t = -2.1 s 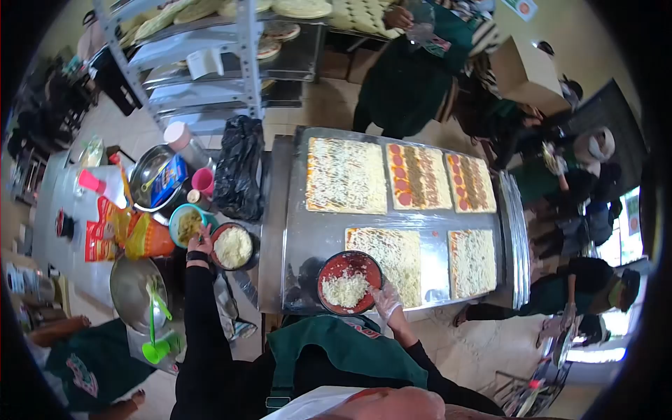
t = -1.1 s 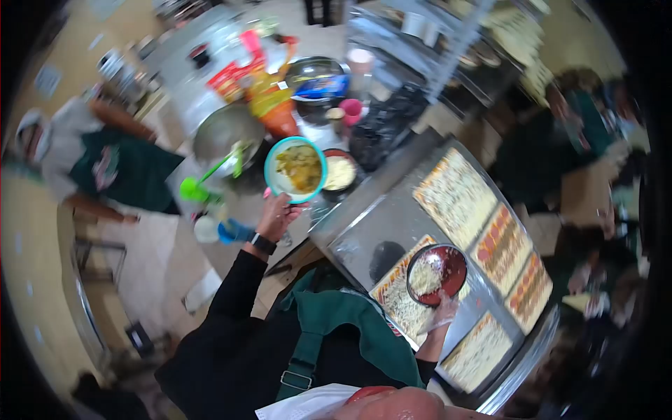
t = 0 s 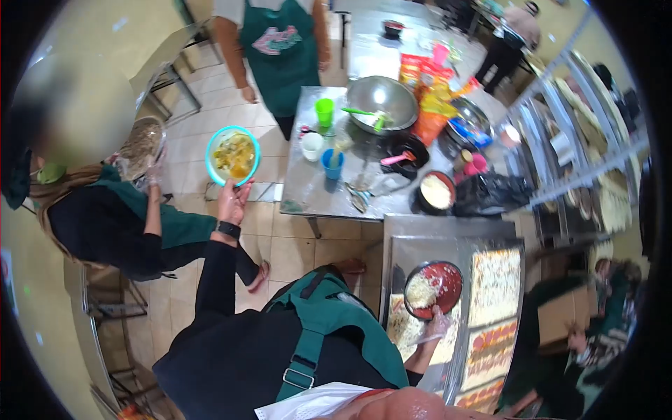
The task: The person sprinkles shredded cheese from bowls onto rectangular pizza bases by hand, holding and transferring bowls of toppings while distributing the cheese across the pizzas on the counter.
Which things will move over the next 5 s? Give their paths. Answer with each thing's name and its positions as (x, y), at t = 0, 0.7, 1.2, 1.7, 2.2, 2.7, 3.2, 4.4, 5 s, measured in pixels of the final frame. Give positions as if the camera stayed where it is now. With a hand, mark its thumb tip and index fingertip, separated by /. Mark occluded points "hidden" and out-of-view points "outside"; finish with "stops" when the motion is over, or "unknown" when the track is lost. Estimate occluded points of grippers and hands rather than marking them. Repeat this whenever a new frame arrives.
red and black bowl of shredded cheese: (433, 291) (431, 300) (434, 291) (435, 299) (441, 279) (445, 274) (444, 263) (439, 263) (437, 261)
teal bowl of food: (233, 155) (297, 168) (253, 141) (215, 84) (215, 84) hidden hidden hidden hidden
black sauce bowl with pink spoon: (404, 154) (404, 154) (404, 154) (404, 154) (408, 154) (405, 162) (392, 170) (404, 153) (404, 153)
blue plastic cup with piping bag: (333, 164) (333, 164) (333, 164) (333, 164) (333, 164) (333, 164) (333, 164) (333, 164) (363, 165)
left hand: (233, 179)/(244, 176) (283, 192)/(293, 194) (246, 166)/(255, 163) (279, 128)/(285, 128) (399, 162)/(391, 159) (391, 171)/(390, 169) (376, 180)/(376, 178) (369, 177)/(347, 179) (373, 171)/(364, 149)
right hand: (435, 307)/(438, 300) (432, 316)/(438, 309) (436, 307)/(441, 300) (437, 316)/(441, 310) (443, 294)/(444, 299) (447, 286)/(448, 288) (447, 278)/(450, 278) (440, 275)/(447, 274) (440, 273)/(445, 274)

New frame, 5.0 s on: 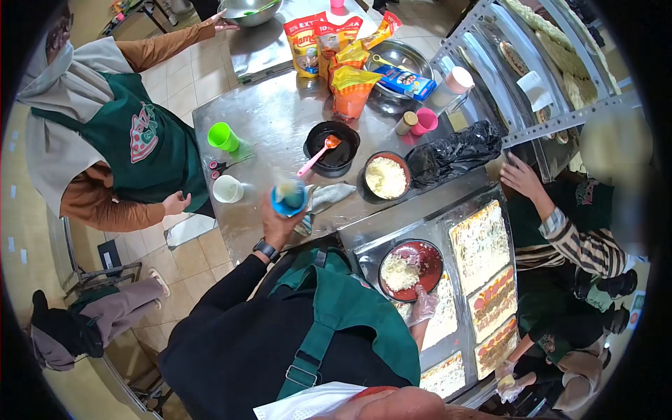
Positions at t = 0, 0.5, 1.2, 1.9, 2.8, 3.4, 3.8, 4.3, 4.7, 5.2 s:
red and black bowl of shredded cheese: (411, 270) (415, 281) (424, 278) (405, 265) (409, 280) (421, 272) (415, 271) (422, 286) (412, 277) (398, 272)
blue plastic cup with piping bag: (289, 198) (386, 118) (395, 112) stops
green plastic cup: (223, 136) (223, 136) (223, 136) (224, 134) (413, 132) stops
grey cleaning cloth: (327, 199) (327, 199) (327, 199) (327, 199) (327, 199) (327, 199) (306, 199) (330, 194) (265, 200) (275, 169)
left hand: (303, 208)/(280, 186) (397, 132)/(379, 113) (400, 135)/(383, 114) (233, 135)/(212, 122) (408, 147)/(423, 121) (358, 220)/(357, 221) (360, 192)/(358, 180) (330, 210)/(337, 194) (271, 200)/(270, 183) (272, 199)/(268, 185)
right hand: (417, 285)/(423, 279) (420, 296)/(425, 297) (427, 295)/(431, 292) (415, 280)/(422, 272) (416, 296)/(427, 291) (428, 288)/(435, 281) (423, 287)/(431, 278) (425, 302)/(431, 294) (419, 292)/(426, 286) (409, 287)/(419, 279)

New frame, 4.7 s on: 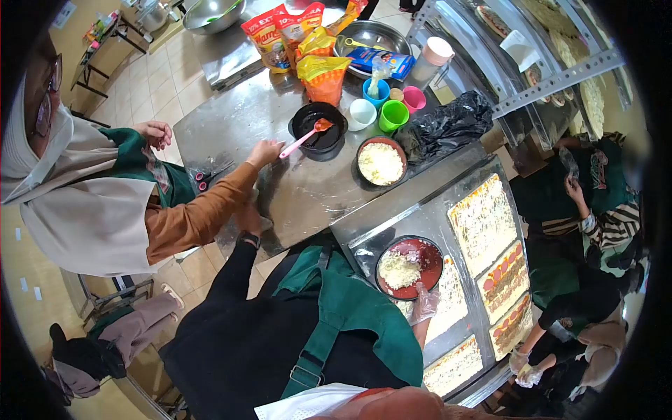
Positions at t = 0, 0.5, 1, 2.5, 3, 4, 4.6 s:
red and black bowl of shredded cheese: (410, 268) (395, 265) (407, 268) (447, 373) (445, 365) (412, 268) (412, 268)
grey cleaning cloth: (252, 205) (256, 172) (335, 223) stops
left hand: (258, 204)/(254, 187) (261, 203)/(255, 189) (358, 234)/(361, 217) (447, 374)/(445, 355) (448, 359)/(441, 343) (389, 234)/(381, 224) (364, 188)/(372, 177)
right hand: (419, 283)/(427, 274) (408, 279)/(418, 269) (419, 286)/(429, 276) (430, 377)/(442, 366) (428, 371)/(433, 363) (426, 296)/(428, 287) (431, 300)/(432, 291)

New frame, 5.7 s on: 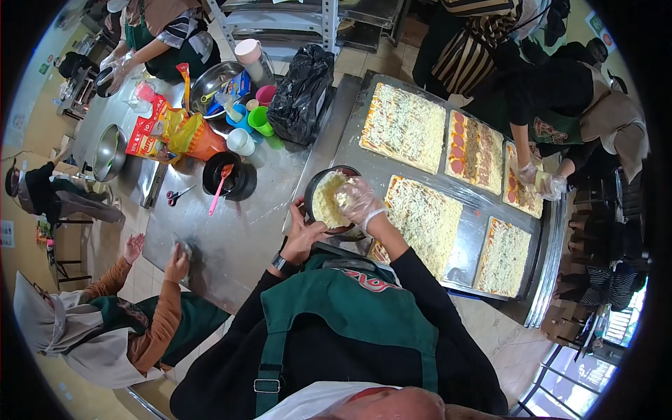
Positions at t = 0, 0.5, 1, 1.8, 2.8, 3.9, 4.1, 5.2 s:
red and black bowl of shredded cheese: (355, 231) (355, 231) (355, 231) (355, 231) (355, 231) (355, 231) (355, 231) (337, 210)
red and black bowl of shredded cheese: (334, 198) (323, 190) (334, 190) (313, 183) (331, 185) (331, 191) (319, 188) (337, 157)
left hand: (325, 225)/(308, 200) (315, 217)/(297, 194) (327, 220)/(307, 195) (309, 209)/(290, 190) (324, 216)/(303, 194) (324, 220)/(306, 200) (315, 216)/(295, 195) (319, 165)/(325, 164)
right hand: (340, 207)/(337, 191) (353, 215)/(357, 205) (338, 214)/(338, 186) (346, 207)/(347, 196) (338, 207)/(338, 204) (336, 209)/(335, 205) (347, 207)/(347, 200) (354, 238)/(349, 227)

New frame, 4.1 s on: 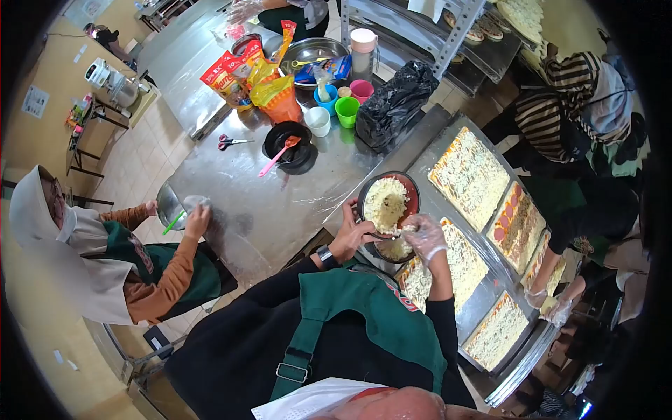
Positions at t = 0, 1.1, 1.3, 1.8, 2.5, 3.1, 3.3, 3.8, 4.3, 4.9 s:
red and black bowl of shredded cheese: (392, 248) (399, 234) (399, 234) (393, 235) (424, 262) (455, 306) (477, 332) (493, 373) (495, 381) (510, 390)
red and black bowl of shredded cheese: (387, 203) (409, 180) (409, 180) (408, 180) (415, 196) (429, 204) (429, 204) (429, 204) (429, 204) hidden
left hand: (374, 227)/(361, 198) (391, 180)/(395, 181) (391, 180)/(395, 181) (392, 180)/(393, 177) (399, 196)/(398, 184) (437, 292)/(440, 286) (471, 323)/(468, 318) (494, 363)/(488, 364) (501, 370)/(490, 372) (515, 381)/(506, 382)
right hand: (405, 232)/(406, 225) (394, 260)/(395, 249) (395, 257)/(395, 249) (418, 231)/(425, 232) (447, 263)/(449, 273) (474, 308)/(469, 315) (489, 332)/(488, 332) (485, 374)/(497, 363) (489, 378)/(488, 373) (497, 395)/(502, 387)

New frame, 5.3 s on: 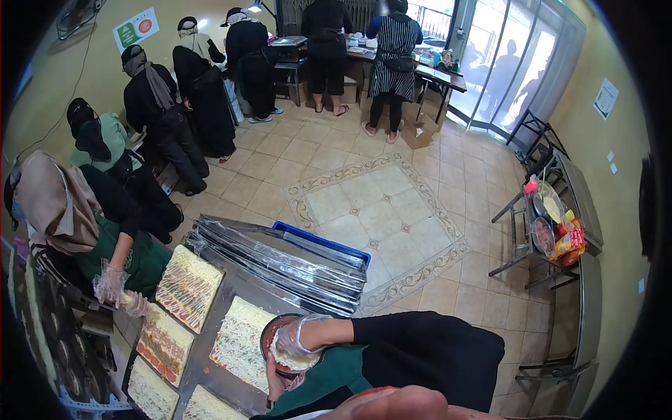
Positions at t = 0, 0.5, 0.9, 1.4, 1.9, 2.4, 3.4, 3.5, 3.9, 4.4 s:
red and black bowl of shredded cheese: (291, 344) (298, 340) (303, 343) (297, 356) (295, 360) (303, 360) (286, 370) (286, 369) (288, 369) (295, 367)
left hand: (268, 354)/(284, 342) (274, 349)/(290, 341) (278, 348)/(295, 353) (272, 363)/(294, 361) (272, 367)/(290, 360) (281, 366)/(295, 357) (261, 379)/(282, 372) (264, 378)/(280, 369) (263, 376)/(284, 371) (270, 374)/(292, 367)
right hand: (290, 354)/(286, 352) (291, 351)/(287, 347) (311, 361)/(301, 352) (307, 372)/(298, 364) (308, 376)/(298, 369) (310, 372)/(303, 365) (289, 381)/(284, 375) (291, 382)/(286, 377) (292, 378)/(288, 373) (299, 377)/(295, 371)

